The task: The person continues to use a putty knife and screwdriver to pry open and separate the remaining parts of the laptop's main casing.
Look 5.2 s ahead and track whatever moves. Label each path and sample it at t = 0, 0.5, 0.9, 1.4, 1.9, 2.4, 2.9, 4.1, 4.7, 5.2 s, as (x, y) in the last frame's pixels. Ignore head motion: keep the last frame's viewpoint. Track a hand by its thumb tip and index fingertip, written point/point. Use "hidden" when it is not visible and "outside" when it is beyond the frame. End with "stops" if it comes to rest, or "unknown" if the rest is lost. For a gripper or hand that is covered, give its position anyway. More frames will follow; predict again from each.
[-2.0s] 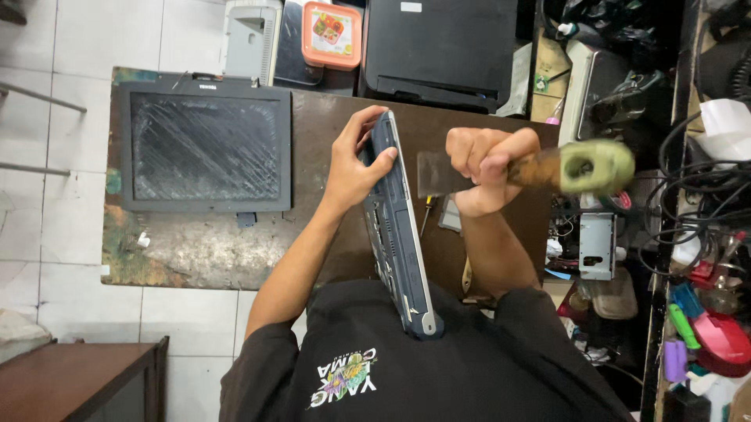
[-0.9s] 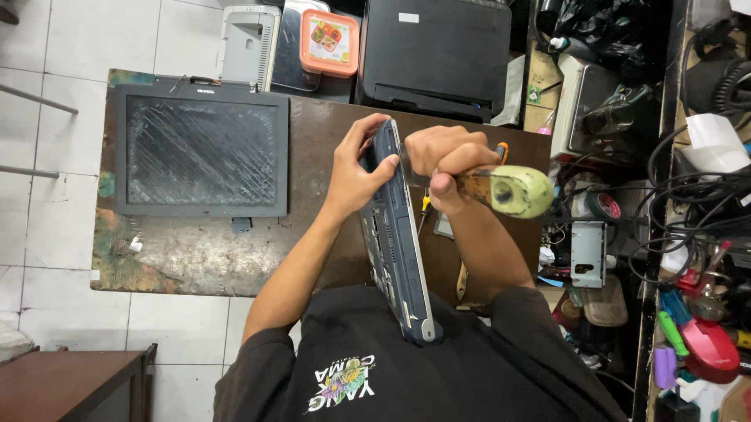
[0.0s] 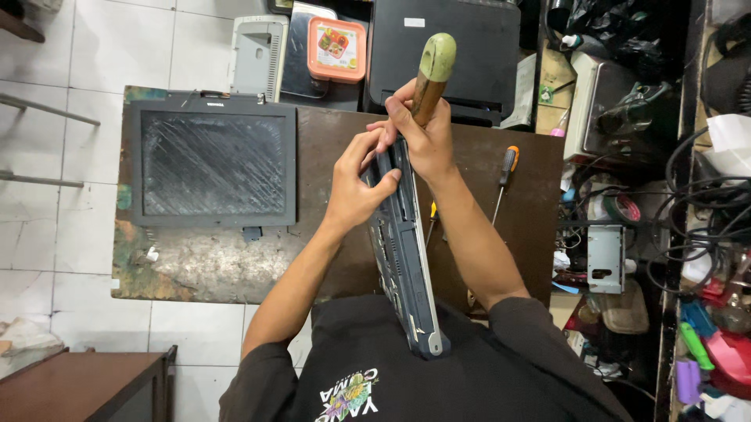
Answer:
dark blue laptop base: (402, 241) (407, 241) (406, 243) (404, 245) (405, 243) (392, 250) (395, 249) (397, 248) (395, 252) (397, 256)
putty knife with green-tipped wooden handle: (422, 110) (425, 109) (424, 113) (420, 133) (417, 143) (401, 148) (417, 150) (431, 156) stops
left hand: (395, 172)/(391, 136) (396, 169)/(387, 135) (398, 173)/(389, 134) (398, 168)/(394, 132) (395, 157)/(387, 136) (378, 160)/(377, 137) (389, 165)/(387, 138) stops
right hand: (390, 102)/(395, 108) (391, 103)/(395, 111) (392, 108)/(395, 117) (382, 137)/(396, 140) (381, 143)/(400, 138) (369, 153)/(381, 143) (383, 159)/(392, 146) (395, 168)/(402, 159) stops

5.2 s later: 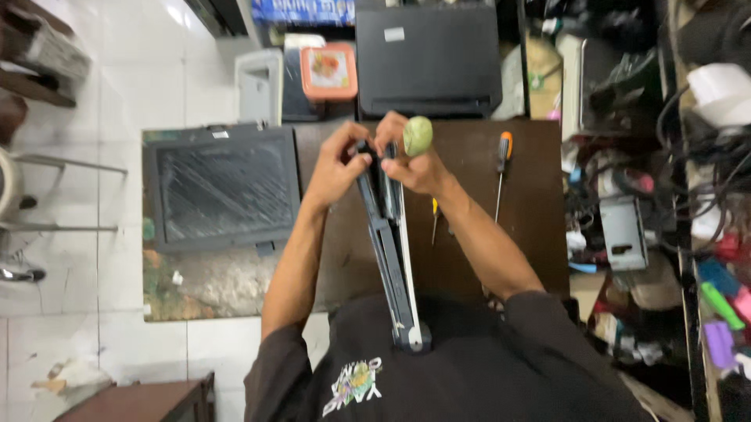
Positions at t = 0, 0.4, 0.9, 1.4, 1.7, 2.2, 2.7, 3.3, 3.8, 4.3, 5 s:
putty knife with green-tipped wooden handle: (408, 147) (407, 153) (415, 152) (429, 150) (425, 151) (429, 149) (428, 148) (427, 148) (421, 150) (413, 152) (421, 153)
left hand: (372, 157)/(372, 144) (371, 158)/(374, 144) (374, 156)/(376, 142) (383, 157)/(383, 143) (384, 156)/(383, 140) stops
right hand: (378, 162)/(384, 155) (379, 162)/(387, 155) (386, 160)/(392, 152) (389, 163)/(395, 153) (387, 163)/(391, 152) (390, 165)/(397, 151) (389, 165)/(394, 149) (387, 163)/(410, 134) (384, 162)/(404, 138) (384, 161)/(397, 138) (391, 161)/(391, 148)

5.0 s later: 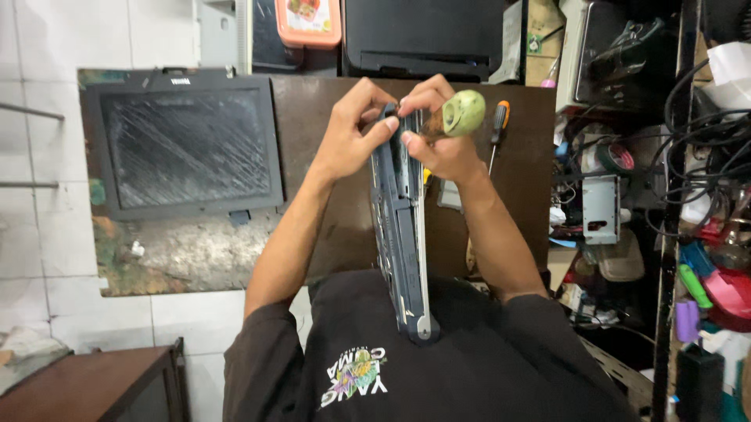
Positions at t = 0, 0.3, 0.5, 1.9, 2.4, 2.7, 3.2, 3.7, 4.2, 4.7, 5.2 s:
dark blue laptop base: (404, 220) (405, 220) (407, 222) (399, 219) (405, 216) (399, 161) (398, 169) (398, 195) (401, 206) (406, 229) (409, 235)
putty knife with green-tipped wooden handle: (439, 124) (436, 126) (435, 126) (419, 110) (433, 123) (424, 284) (418, 336) (417, 349) (424, 363) outside (495, 323)
left hand: (397, 119)/(393, 115) (399, 120)/(399, 105) (400, 117)/(399, 106) (377, 104)/(396, 94) (370, 119)/(391, 70) (379, 198)/(412, 128) (381, 270)/(405, 213) (388, 290)/(404, 250) (421, 277)/(396, 217) (419, 282)/(390, 215) (418, 274)/(388, 209)
right hand: (404, 132)/(403, 115) (400, 136)/(404, 115) (400, 134)/(404, 113) (441, 120)/(401, 91) (431, 116)/(396, 79) (440, 199)/(418, 160) (422, 259)/(416, 233) (420, 286)/(418, 266) (414, 358)/(403, 347) outside (491, 345)/(475, 294)

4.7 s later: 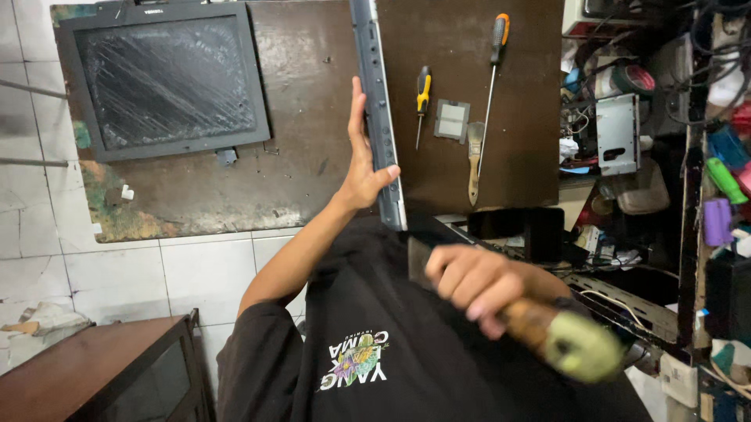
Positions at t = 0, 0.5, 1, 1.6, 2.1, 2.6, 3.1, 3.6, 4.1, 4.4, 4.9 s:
dark blue laptop base: (379, 108) (382, 113) (376, 107) (377, 94) (379, 87) (376, 78) (379, 85) (374, 80) (371, 81) (373, 83) (388, 84)
putty knife with green-tipped wooden handle: (516, 312) (473, 170) (467, 181) (423, 180) (459, 120) (407, 194) (421, 164) (366, 183) (325, 194) (387, 167) (548, 50)
left hand: (397, 169)/(362, 96) (394, 154)/(359, 87) (372, 33)/outside outside outside outside outside outside outside outside outside
right hand: (492, 336)/(477, 317) (469, 197)/(448, 141) (439, 208)/(432, 177) (388, 168)/(398, 178) (423, 122)/(429, 142) (372, 186)/(393, 183) (386, 146)/(397, 162) (349, 170)/(376, 175) (342, 179)/(351, 180) (350, 160)/(373, 168) (527, 53)/(501, 78)

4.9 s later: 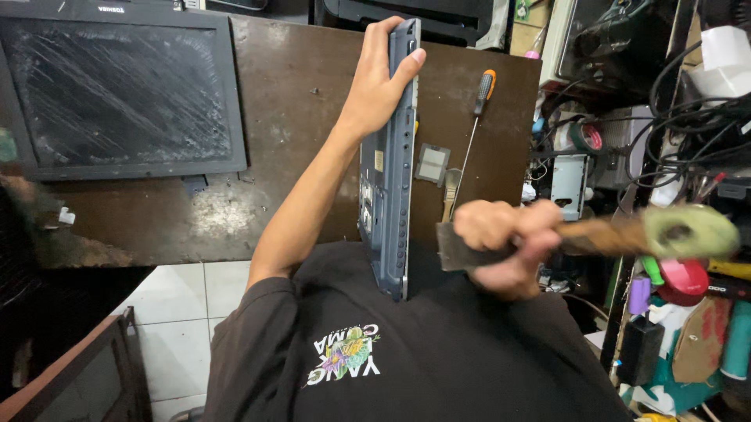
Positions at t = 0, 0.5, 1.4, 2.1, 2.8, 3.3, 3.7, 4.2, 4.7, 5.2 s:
putty knife with green-tipped wooden handle: (569, 239) (486, 214) (488, 212) (464, 240) (485, 217) (457, 247) (360, 237) (454, 248) (485, 279) (491, 261)
left hand: (417, 53)/(404, 26) (415, 53)/(404, 25) (412, 45)/(400, 18) (410, 40)/(395, 14) (428, 106)/(379, 26) (424, 177)/(379, 95) (411, 176)/(384, 100) (396, 161)/(377, 109) (407, 194)/(392, 123) (405, 266)/(394, 165)
right hand: (553, 243)/(520, 238) (462, 213)/(451, 221) (456, 209)/(443, 233) (430, 230)/(424, 234) (461, 206)/(439, 212) (427, 233)/(416, 238) (356, 224)/(365, 225) (421, 233)/(408, 236) (459, 267)/(438, 266) (476, 253)/(451, 258)

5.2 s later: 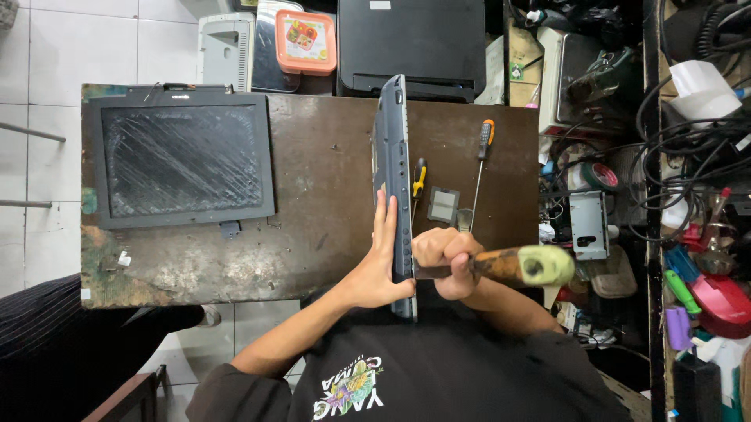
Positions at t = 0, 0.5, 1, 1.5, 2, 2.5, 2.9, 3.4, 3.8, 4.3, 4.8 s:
putty knife with green-tipped wooden handle: (483, 266) (436, 213) (422, 191) (444, 183) (467, 191) (521, 217) (493, 204) (469, 210) (459, 202) (481, 213) (481, 194)
left hand: (412, 284)/(396, 193) (412, 286)/(397, 196) (412, 283)/(398, 198) (413, 291)/(418, 288) (409, 289)/(422, 283) (405, 288)/(433, 283) (411, 291)/(431, 279) (415, 293)/(432, 280) (413, 290)/(429, 282) (415, 286)/(438, 280) (409, 284)/(428, 280)
right hand: (467, 257)/(449, 268) (413, 217)/(413, 241) (405, 194)/(404, 215) (427, 184)/(424, 207) (452, 191)/(443, 213) (515, 212)/(495, 230) (482, 197)/(469, 218) (452, 206)/(443, 224) (442, 197)/(434, 217) (464, 213)/(453, 228) (463, 196)/(454, 212)

